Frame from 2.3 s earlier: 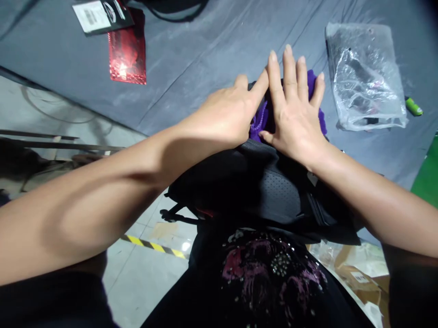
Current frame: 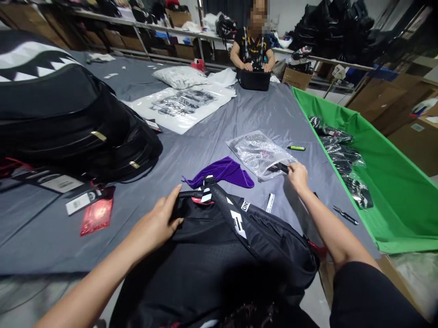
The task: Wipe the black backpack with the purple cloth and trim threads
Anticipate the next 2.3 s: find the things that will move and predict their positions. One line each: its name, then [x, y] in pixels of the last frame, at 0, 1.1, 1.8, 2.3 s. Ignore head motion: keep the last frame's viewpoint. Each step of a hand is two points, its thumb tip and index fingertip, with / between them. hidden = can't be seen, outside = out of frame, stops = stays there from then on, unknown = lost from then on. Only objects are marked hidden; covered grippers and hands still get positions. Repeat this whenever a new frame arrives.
black backpack with striped straps: [219, 260] [172, 295] [205, 265] [219, 264]
small black strip: [279, 168] [154, 238] hidden hidden
left hand: [179, 214]/[177, 186] [150, 255]/[137, 247] [164, 246]/[145, 235] [162, 241]/[152, 235]
right hand: [285, 168]/[283, 170] [174, 235]/[168, 236] [172, 223]/[172, 224] [232, 219]/[231, 224]

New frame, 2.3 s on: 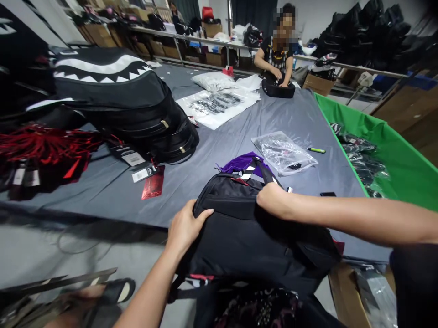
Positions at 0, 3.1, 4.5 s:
black backpack with striped straps: [253, 232] [237, 213] [193, 219]
left hand: [209, 209]/[200, 205] [277, 237]/[279, 223] [212, 204]/[210, 208]
right hand: [265, 199]/[263, 204] [270, 187]/[268, 184] [269, 171]/[265, 167]

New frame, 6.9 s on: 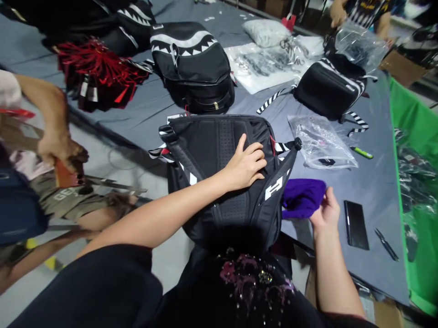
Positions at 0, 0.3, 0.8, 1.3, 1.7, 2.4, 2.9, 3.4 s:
black backpack with striped straps: [224, 180] [224, 184] [219, 179] [218, 178] [223, 180] [221, 174] [220, 174] [223, 171]
purple cloth: [303, 197] [287, 161] [277, 171] [275, 188] [276, 184] [276, 173] [274, 178] [273, 176]
left hand: [265, 179]/[261, 170] [260, 176]/[260, 172] [256, 171]/[260, 173] [262, 175]/[260, 175] stops
right hand: [332, 187]/[319, 187] [276, 163]/[272, 153] [263, 190]/[261, 175] [264, 195]/[263, 181] [265, 193]/[263, 183] [267, 173]/[284, 150] [267, 175]/[275, 148] [266, 173]/[273, 146]

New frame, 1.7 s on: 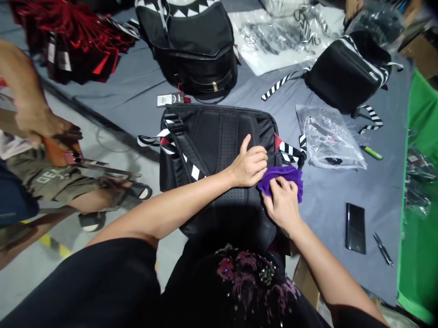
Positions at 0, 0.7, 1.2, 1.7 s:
black backpack with striped straps: [220, 173] [218, 165] [217, 165] [221, 162]
purple cloth: [281, 180] [281, 168] [278, 173] [277, 170]
right hand: [267, 190]/[266, 178] [271, 167]/[292, 142] [271, 168]/[282, 139] [270, 166]/[280, 136]

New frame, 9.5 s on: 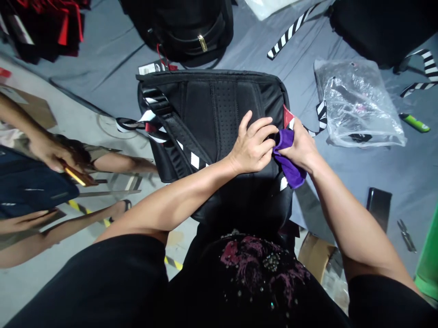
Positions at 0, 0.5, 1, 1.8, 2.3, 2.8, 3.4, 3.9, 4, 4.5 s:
black backpack with striped straps: [220, 146] [221, 150] [228, 163] [231, 173] [234, 173] [233, 158] [163, 225] [276, 248] [274, 239] [237, 231]
purple cloth: hidden hidden [292, 151] [301, 147] [293, 147] [287, 143] [330, 152] stops
left hand: [271, 150]/[273, 149] [271, 150]/[272, 150] [271, 149]/[274, 148] [274, 154]/[270, 148] [268, 156]/[270, 147] [269, 153]/[269, 145] [157, 228]/[124, 198] [282, 213]/[271, 197] [280, 191]/[271, 180] [209, 180]/[213, 175]

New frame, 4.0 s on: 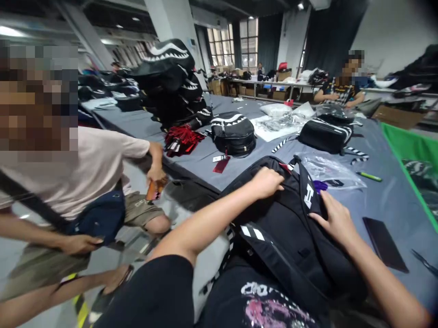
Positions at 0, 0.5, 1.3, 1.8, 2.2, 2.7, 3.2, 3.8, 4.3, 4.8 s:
black backpack with striped straps: [287, 232] [264, 210] [273, 218] [270, 214] [268, 206] [267, 206] [277, 209] [273, 211] [277, 212] [275, 207]
purple cloth: [320, 187] [320, 187] [320, 187] [320, 187] [309, 191] [310, 198] [305, 187] [298, 172] [283, 185] [292, 186]
left hand: [283, 191]/[278, 186] [254, 179]/[253, 182] [263, 180]/[265, 160] [262, 183]/[267, 162] [264, 180]/[266, 163] [266, 181]/[271, 165] [263, 183]/[263, 160] [264, 178]/[266, 161] [268, 175]/[271, 163] [266, 175]/[271, 163]
right hand: [313, 213]/[319, 191] [264, 192]/[260, 186] [266, 187]/[268, 161] [267, 185]/[267, 166] [300, 175]/[299, 170] [318, 186]/[323, 189] unknown

